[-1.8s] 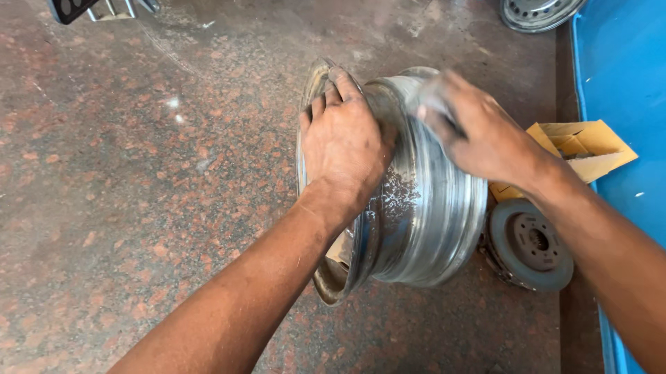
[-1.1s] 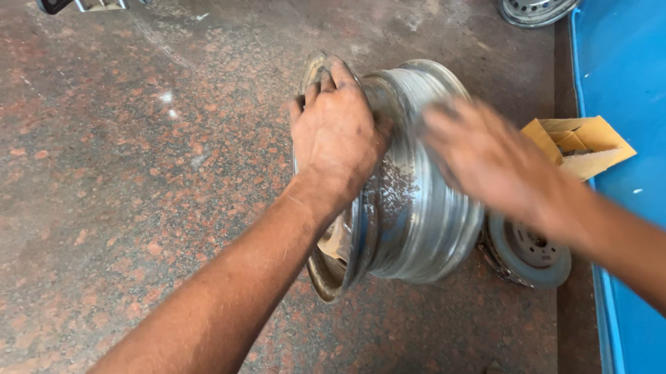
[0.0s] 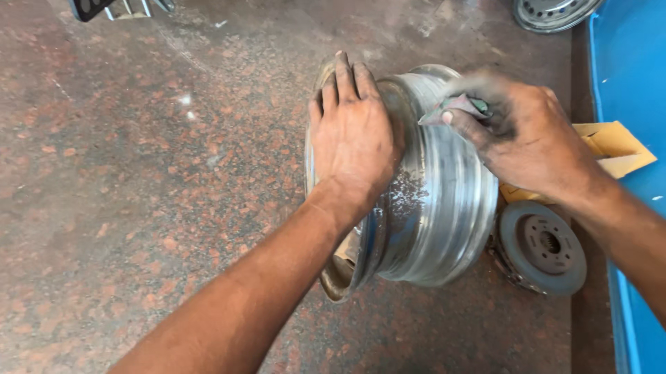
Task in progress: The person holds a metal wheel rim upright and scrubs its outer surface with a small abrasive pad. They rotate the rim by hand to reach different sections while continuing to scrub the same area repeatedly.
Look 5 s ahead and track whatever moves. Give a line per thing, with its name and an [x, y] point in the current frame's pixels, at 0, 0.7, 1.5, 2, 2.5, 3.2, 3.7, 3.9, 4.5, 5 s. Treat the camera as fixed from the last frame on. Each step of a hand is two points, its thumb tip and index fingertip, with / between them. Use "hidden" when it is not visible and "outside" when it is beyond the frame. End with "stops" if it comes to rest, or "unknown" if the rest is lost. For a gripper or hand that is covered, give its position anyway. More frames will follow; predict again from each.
folded reddish abrasive pad: [454, 109] [449, 118] [445, 114] [465, 126] [462, 141] [446, 122] [454, 98] [453, 101] [458, 95] [457, 91]
left hand: [388, 123]/[351, 65] [441, 142]/[435, 80] [432, 143]/[431, 83] [471, 150]/[452, 123] [468, 140]/[450, 149] [385, 112]/[368, 59] [392, 130]/[362, 59] [392, 129]/[360, 58] [388, 136]/[358, 59] [391, 127]/[361, 59]
right hand: [451, 127]/[443, 100] [466, 118]/[453, 99] [451, 151]/[453, 128] [484, 130]/[472, 104] [485, 127]/[469, 124] [453, 137]/[438, 121] [468, 145]/[436, 132] [468, 149]/[431, 135] [457, 131]/[422, 134] [462, 145]/[435, 147]

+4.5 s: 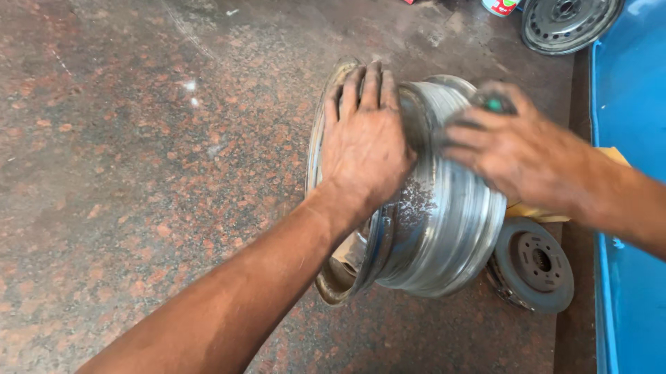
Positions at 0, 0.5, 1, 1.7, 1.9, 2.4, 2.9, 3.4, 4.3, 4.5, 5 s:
silver metal wheel rim: [404, 189] [412, 193] [415, 189] [420, 197] [420, 197] [419, 198] [418, 198] [409, 200] [411, 195] [413, 200] [417, 197]
folded reddish abrasive pad: [479, 110] [477, 105] [493, 123] [488, 152] [521, 146] [558, 126] [526, 137] [498, 132] [474, 167] [454, 99] [461, 174]
left hand: [403, 146]/[379, 65] [407, 138]/[382, 65] [426, 141]/[441, 97] [456, 158]/[470, 134] [434, 165]/[475, 130] [419, 163]/[420, 93] [421, 145]/[421, 107] [417, 136]/[406, 88] [413, 136]/[401, 84] [411, 134]/[397, 79] [409, 125]/[370, 66]
right hand: [475, 147]/[437, 147] [477, 161]/[448, 160] [489, 149]/[477, 132] [507, 141]/[488, 152] [492, 154]/[492, 148] [509, 118]/[492, 125] [482, 137]/[476, 147] [452, 155]/[466, 169] [451, 148]/[467, 146] [447, 144]/[469, 116] [453, 159]/[482, 140]

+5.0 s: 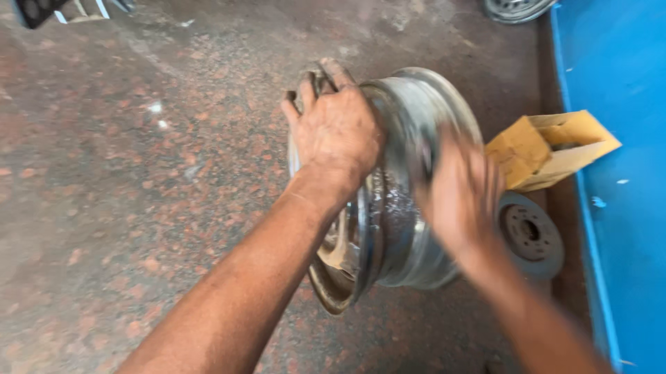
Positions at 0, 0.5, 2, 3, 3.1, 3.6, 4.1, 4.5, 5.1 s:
folded reddish abrasive pad: [426, 158] [447, 157] [412, 112] [425, 123] [423, 133] [440, 174] [442, 158] [439, 181] [441, 160]
left hand: [367, 116]/[319, 61] [364, 113]/[318, 55] [364, 114]/[317, 53] [367, 108]/[318, 55] [373, 104]/[318, 51] [371, 106]/[316, 49] [351, 102]/[314, 51] stops
right hand: [416, 144]/[440, 122] [427, 163]/[423, 138] [422, 167]/[415, 144] [424, 160]/[419, 139] [432, 169]/[417, 141] [429, 165]/[416, 145] [442, 160]/[424, 146] [435, 165]/[420, 150] [438, 156]/[424, 148]

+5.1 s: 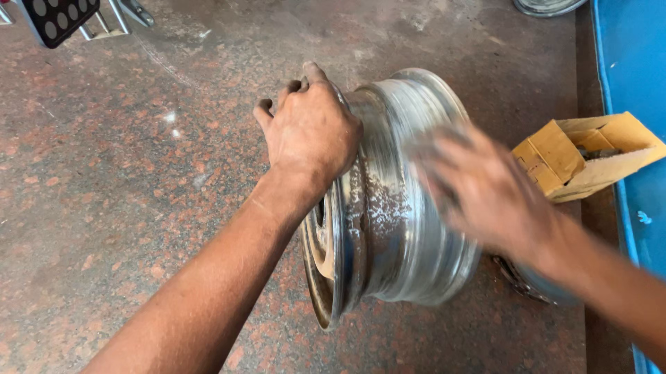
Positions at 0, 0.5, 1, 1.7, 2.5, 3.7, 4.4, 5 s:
silver metal wheel rim: [385, 195] [388, 198] [380, 199] [390, 199] [386, 190] [387, 201] [382, 202] [392, 209]
folded reddish abrasive pad: [433, 177] [435, 217] [419, 190] [441, 170] [448, 193] [434, 179] [421, 201] [409, 147]
left hand: [341, 119]/[300, 66] [336, 110]/[304, 77] [347, 95]/[307, 83] [336, 94]/[308, 61] [334, 106]/[298, 62] [336, 98]/[308, 72] [334, 115]/[299, 68] [342, 133]/[304, 77]
right hand: [429, 172]/[414, 164] [420, 217]/[410, 190] [425, 193]/[409, 178] [438, 169]/[427, 157] [439, 181]/[425, 160] [437, 177]/[419, 151] [414, 183]/[395, 165] [431, 168]/[405, 149]

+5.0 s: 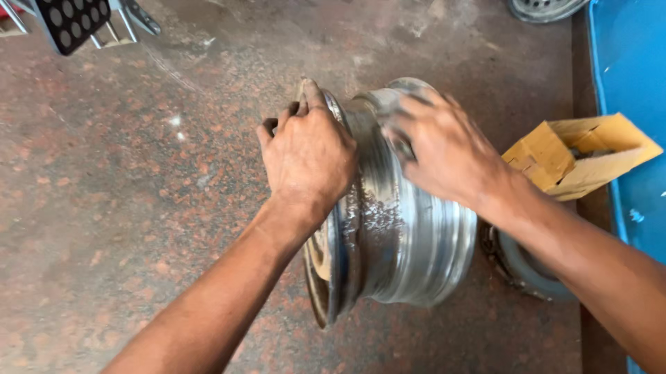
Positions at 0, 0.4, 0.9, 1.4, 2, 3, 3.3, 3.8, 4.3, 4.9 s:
folded reddish abrasive pad: [401, 142] [394, 158] [409, 180] [461, 147] [445, 174] [420, 171] [416, 160] [424, 170] [427, 175] [419, 147]
left hand: [335, 128]/[298, 73] [341, 139]/[300, 82] [352, 154]/[304, 85] [349, 141]/[301, 80] [342, 110]/[305, 87] [335, 114]/[316, 122] [333, 108]/[317, 122] [333, 117]/[319, 122] [332, 112]/[313, 107] [325, 112]/[317, 127]
right hand: [422, 162]/[397, 144] [407, 171]/[397, 159] [417, 191]/[396, 168] [458, 177]/[440, 143] [440, 190]/[423, 166] [437, 183]/[384, 163] [442, 174]/[392, 157] [427, 186]/[396, 160] [461, 202]/[433, 177] [448, 175]/[393, 136]

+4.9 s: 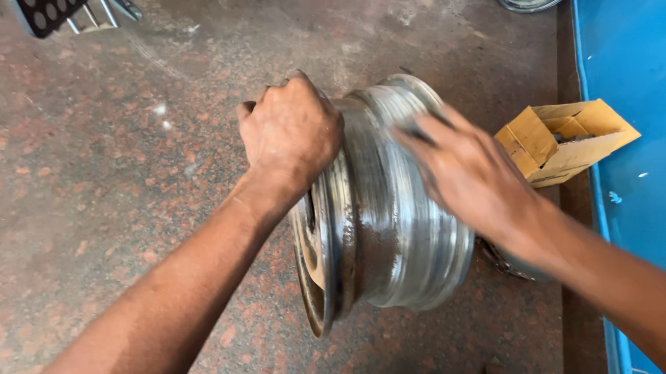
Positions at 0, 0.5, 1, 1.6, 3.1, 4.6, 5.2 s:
silver metal wheel rim: [378, 202] [370, 199] [371, 194] [363, 195] [372, 192] [376, 198] [379, 195]
folded reddish abrasive pad: [418, 140] [433, 192] [432, 170] [415, 213] [419, 189] [454, 222] [403, 153]
left hand: [323, 104]/[315, 119] [317, 100]/[301, 104] [322, 120]/[301, 129] [316, 108]/[279, 91] [323, 110]/[315, 127] [325, 103]/[314, 115] [322, 99]/[304, 111]
right hand: [447, 169]/[393, 129] [427, 182]/[405, 157] [423, 181]/[419, 164] [408, 207]/[422, 198] [396, 154]/[411, 150] [434, 216]/[432, 205] [417, 183]/[392, 137]

